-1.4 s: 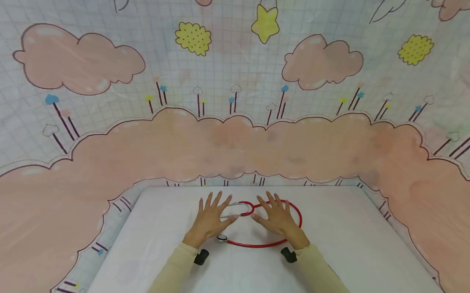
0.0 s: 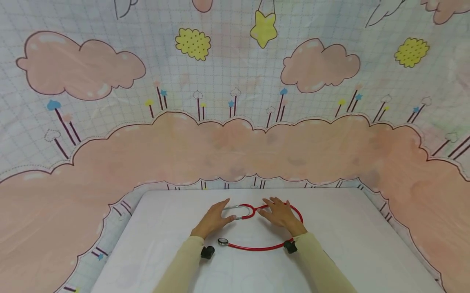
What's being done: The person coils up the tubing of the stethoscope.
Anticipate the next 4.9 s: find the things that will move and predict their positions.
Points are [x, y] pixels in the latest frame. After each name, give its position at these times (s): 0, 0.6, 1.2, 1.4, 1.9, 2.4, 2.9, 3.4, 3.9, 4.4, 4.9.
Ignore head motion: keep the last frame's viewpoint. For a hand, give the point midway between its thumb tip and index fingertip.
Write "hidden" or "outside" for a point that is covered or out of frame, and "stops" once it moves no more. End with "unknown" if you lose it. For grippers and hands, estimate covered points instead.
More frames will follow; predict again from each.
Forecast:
red stethoscope: [255, 212] [255, 212] [254, 213] [253, 210] [253, 208] [255, 208] [255, 210] [252, 213] [245, 211] [242, 210] [246, 221]
left hand: [228, 208] [225, 211] [225, 216] [226, 218] [226, 219] [226, 220] [229, 219] [227, 219] [220, 217] [218, 218] [220, 226]
right hand: [256, 206] [257, 209] [260, 210] [260, 207] [260, 207] [262, 206] [263, 208] [261, 212] [268, 211] [264, 216] [263, 216]

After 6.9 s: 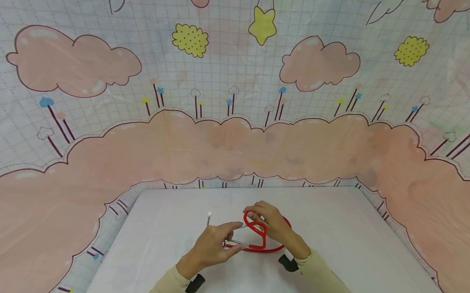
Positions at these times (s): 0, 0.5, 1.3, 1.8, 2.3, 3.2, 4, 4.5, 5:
red stethoscope: [264, 231] [262, 227] [253, 213] [247, 208] [243, 206] [241, 210] [247, 217] [252, 221] [258, 231]
left hand: [239, 236] [238, 233] [230, 221] [226, 216] [222, 216] [220, 218] [228, 223] [232, 226] [238, 233]
right hand: [241, 215] [241, 219] [243, 225] [243, 230] [245, 237] [245, 238] [248, 221] stops

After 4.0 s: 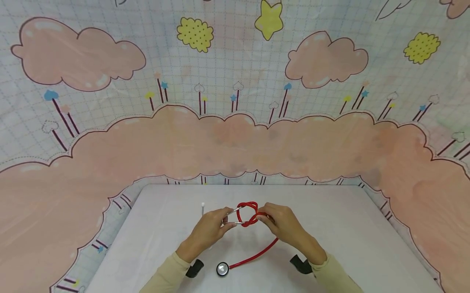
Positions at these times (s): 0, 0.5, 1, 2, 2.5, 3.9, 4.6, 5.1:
red stethoscope: [250, 214] [255, 219] [261, 228] [262, 224] [251, 206] [235, 190] stops
left hand: [231, 220] [235, 222] [240, 230] [241, 226] [234, 215] [222, 200] stops
right hand: [251, 218] [252, 212] [251, 215] [252, 205] [251, 207] [247, 221] [244, 230] [245, 235]

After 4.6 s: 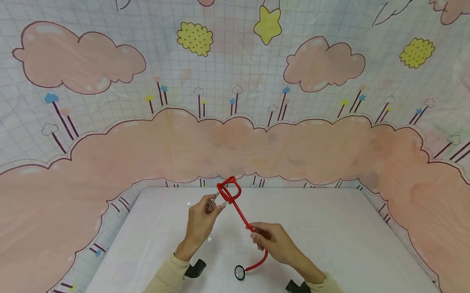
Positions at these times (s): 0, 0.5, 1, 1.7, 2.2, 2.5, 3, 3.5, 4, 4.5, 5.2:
red stethoscope: [231, 192] [233, 194] [240, 201] [247, 211] [254, 223] [257, 230] [263, 240] [263, 238] [257, 221] [244, 205] [237, 203]
left hand: [217, 201] [218, 203] [224, 208] [229, 217] [236, 227] [238, 233] [243, 241] [243, 239] [238, 227] [229, 215] [222, 212]
right hand: [243, 233] [244, 237] [250, 232] [255, 225] [257, 220] [257, 220] [258, 221] [255, 219] [251, 212] [248, 215] [248, 227]

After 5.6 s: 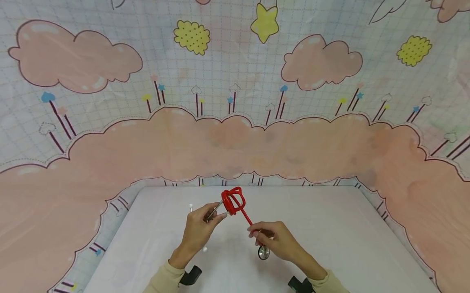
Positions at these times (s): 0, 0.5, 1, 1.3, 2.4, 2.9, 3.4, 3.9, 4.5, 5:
red stethoscope: [234, 202] [237, 206] [238, 207] [238, 208] [243, 210] [245, 210] [248, 212] stops
left hand: [219, 211] [222, 214] [223, 214] [223, 216] [228, 218] [230, 218] [233, 220] stops
right hand: [246, 234] [241, 243] [239, 247] [237, 245] [241, 237] [247, 233] [250, 230] [251, 224] stops

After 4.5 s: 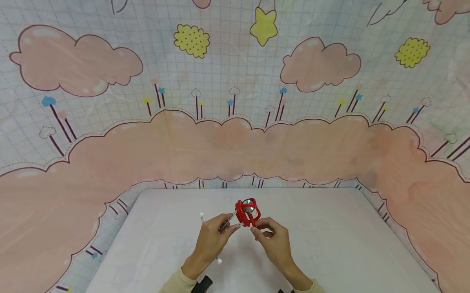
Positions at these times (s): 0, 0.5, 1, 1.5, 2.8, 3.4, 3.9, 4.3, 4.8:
right hand: [248, 226] [252, 224] [252, 219] [254, 214] [256, 206] [255, 208] [255, 209] [254, 209] [258, 210]

